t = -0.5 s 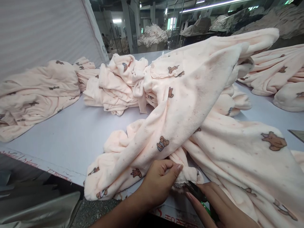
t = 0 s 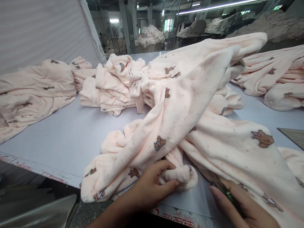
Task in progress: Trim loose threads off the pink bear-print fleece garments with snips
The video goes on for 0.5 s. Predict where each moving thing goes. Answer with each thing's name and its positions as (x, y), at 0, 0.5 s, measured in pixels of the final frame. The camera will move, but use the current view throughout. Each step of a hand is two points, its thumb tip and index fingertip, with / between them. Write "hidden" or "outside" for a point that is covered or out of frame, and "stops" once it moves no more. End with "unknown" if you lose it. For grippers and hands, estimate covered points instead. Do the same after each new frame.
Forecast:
pink bear-print fleece garment: (170, 130) (162, 123)
left hand: (176, 178)/(180, 179) (151, 169)/(158, 160)

